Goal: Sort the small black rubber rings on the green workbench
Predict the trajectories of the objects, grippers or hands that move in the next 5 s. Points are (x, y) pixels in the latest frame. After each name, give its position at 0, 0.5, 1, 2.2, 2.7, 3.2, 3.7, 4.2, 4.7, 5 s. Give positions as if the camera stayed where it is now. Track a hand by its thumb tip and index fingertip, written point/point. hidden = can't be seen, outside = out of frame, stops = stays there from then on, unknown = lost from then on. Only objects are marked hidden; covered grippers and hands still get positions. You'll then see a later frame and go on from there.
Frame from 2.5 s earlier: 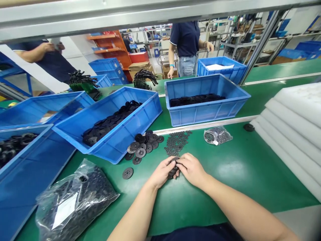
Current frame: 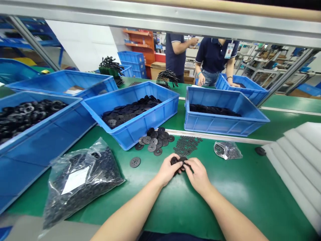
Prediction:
stack of black plastic discs: hidden hidden hidden hidden hidden (163, 143) (166, 156) (176, 154) (180, 160) (180, 162)
left hand: (184, 162)/(179, 161) (186, 164)/(180, 162) (186, 165)/(182, 162) (173, 142)/(174, 128) unknown
right hand: (187, 165)/(184, 163) (186, 166)/(182, 165) (186, 164)/(184, 166) (182, 167)/(183, 166) (181, 164)/(181, 164) (184, 167)/(185, 169) (185, 166)/(184, 166) (189, 155)/(186, 154) (184, 162)/(179, 162) (184, 164)/(180, 164)

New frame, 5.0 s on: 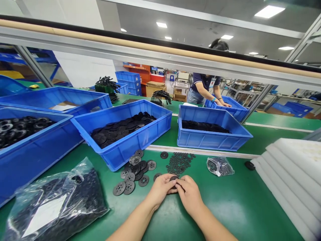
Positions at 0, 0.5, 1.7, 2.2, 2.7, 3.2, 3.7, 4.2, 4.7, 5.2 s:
stack of black plastic discs: (174, 182) (149, 168) (164, 177) (170, 180) (145, 166) (149, 167) (150, 169) (149, 170) (152, 173) (152, 174)
left hand: (178, 180)/(177, 178) (154, 168)/(153, 167) (170, 171)/(166, 174) (178, 179)/(175, 180) (151, 163)/(149, 161) (155, 169)/(152, 166) (158, 171)/(153, 168) (157, 173)/(151, 169) (159, 179)/(154, 173) (160, 181)/(154, 177)
right hand: (178, 184)/(173, 184) (179, 181)/(176, 177) (182, 180)/(181, 179) (176, 184)/(173, 184) (178, 180)/(177, 171) (182, 178)/(181, 179) (187, 176)/(186, 176) (186, 178)/(185, 178) (183, 181)/(181, 183) (182, 180)/(181, 183)

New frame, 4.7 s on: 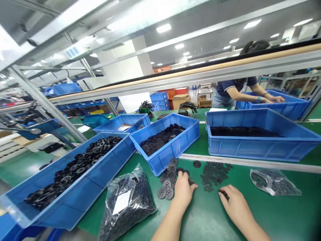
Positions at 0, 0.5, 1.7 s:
stack of black plastic discs: (188, 179) (188, 181) (208, 197)
left hand: (195, 186)/(190, 180) (196, 188)/(190, 184) (211, 185)/(208, 193)
right hand: (221, 192)/(219, 194) (219, 191)/(219, 194) (211, 197)/(206, 198)

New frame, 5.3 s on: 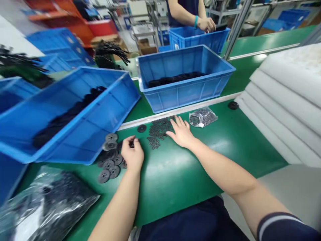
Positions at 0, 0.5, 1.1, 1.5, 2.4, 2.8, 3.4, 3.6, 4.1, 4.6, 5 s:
black perforated plastic disc: (142, 129) (144, 128) (138, 126) (135, 130) hidden hidden hidden hidden hidden hidden hidden
stack of black plastic discs: hidden hidden (137, 127) (133, 132) (153, 152) (153, 150) (109, 147) (120, 144) (123, 148) (117, 146) (152, 154)
right hand: (163, 131)/(167, 119) (174, 129)/(170, 124) (172, 124)/(171, 125) (172, 129)/(171, 130) (159, 149)/(156, 149) (161, 148)/(156, 147) (175, 128)/(173, 125) (175, 129)/(173, 128) (175, 133)/(173, 132) (173, 134)/(172, 134) (158, 151)/(154, 150)

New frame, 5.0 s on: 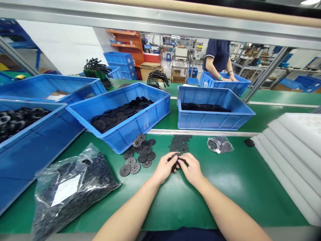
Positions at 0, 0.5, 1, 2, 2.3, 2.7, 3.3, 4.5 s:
stack of black plastic discs: (175, 161) (174, 157) (122, 106) hidden hidden hidden hidden hidden
stack of black plastic discs: hidden hidden hidden hidden (153, 147) (182, 161) (176, 157) (178, 161)
left hand: (180, 155)/(180, 153) (178, 154)/(176, 157) (128, 106)/(123, 107) (151, 148)/(152, 144) (152, 145)/(153, 142) (186, 158)/(185, 157) (182, 155)/(178, 154) (180, 154)/(181, 154)
right hand: (181, 159)/(177, 158) (182, 159)/(178, 154) (190, 153)/(189, 149) (189, 152)/(188, 151) (187, 152)/(186, 150) (189, 153)/(188, 153) (181, 158)/(178, 159) (180, 160)/(178, 159)

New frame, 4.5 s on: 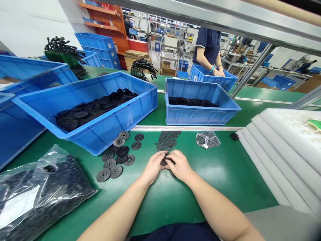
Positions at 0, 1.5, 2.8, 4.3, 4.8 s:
stack of black plastic discs: (165, 161) (135, 145) (157, 153) (147, 149) (163, 157)
black perforated plastic disc: (164, 163) (174, 174) stops
left hand: (166, 153)/(168, 153) (140, 146)/(134, 143) (161, 150)/(160, 152) (153, 147)/(147, 149) (169, 155)/(167, 158)
right hand: (167, 159)/(165, 159) (177, 149)/(176, 149) (170, 156)/(167, 151) (172, 154)/(170, 153) (168, 158)/(165, 160)

